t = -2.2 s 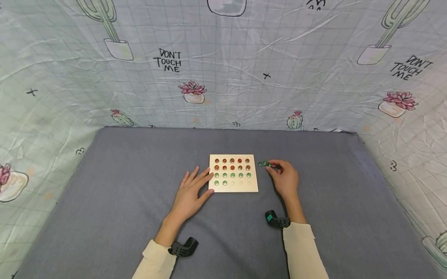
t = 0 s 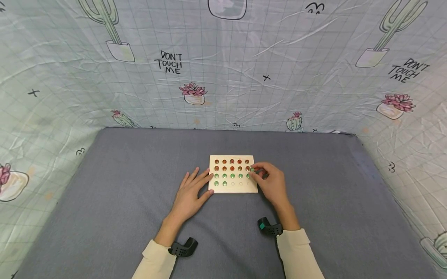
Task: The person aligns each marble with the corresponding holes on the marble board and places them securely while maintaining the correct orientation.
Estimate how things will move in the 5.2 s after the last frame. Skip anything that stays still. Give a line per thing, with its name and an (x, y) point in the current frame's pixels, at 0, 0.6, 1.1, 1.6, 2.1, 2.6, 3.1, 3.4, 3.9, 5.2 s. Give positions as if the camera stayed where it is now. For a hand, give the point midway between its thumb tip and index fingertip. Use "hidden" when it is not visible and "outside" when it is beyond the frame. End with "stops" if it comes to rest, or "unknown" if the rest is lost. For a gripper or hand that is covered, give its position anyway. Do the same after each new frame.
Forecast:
green glass marble: (251, 170) (242, 176) (236, 181) (235, 182) stops
right hand: (249, 171) (240, 177) (233, 182) (232, 183) (231, 184) (230, 185) (230, 184) (232, 181) (245, 171) (257, 167)

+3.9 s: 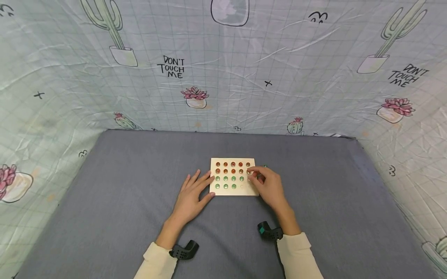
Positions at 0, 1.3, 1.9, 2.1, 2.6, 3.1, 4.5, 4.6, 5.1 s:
green glass marble: (261, 168) (261, 168) (261, 170) (261, 170) (260, 172) (260, 172) (251, 176) (250, 176) (247, 179)
right hand: (246, 175) (259, 170) (259, 171) (258, 171) (258, 173) (258, 173) (248, 176) (247, 178) (243, 180)

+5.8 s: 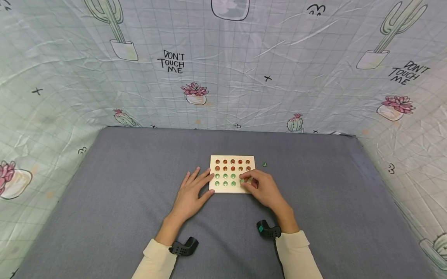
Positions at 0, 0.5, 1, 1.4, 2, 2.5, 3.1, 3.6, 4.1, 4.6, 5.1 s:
right hand: (239, 183) (239, 185) (239, 184) (238, 184) (239, 184) (242, 179) (252, 168) (259, 165) stops

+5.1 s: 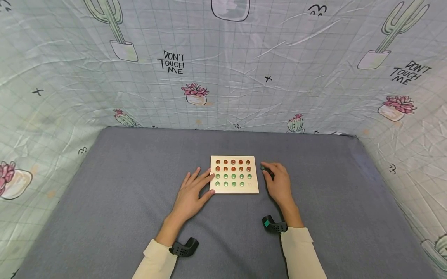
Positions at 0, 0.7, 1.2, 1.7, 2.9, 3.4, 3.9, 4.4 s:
green glass marble: (264, 167) (263, 169) (264, 169) (264, 169) (253, 178) (251, 180) stops
right hand: (262, 167) (261, 169) (260, 170) (260, 170) (251, 179) (249, 182) stops

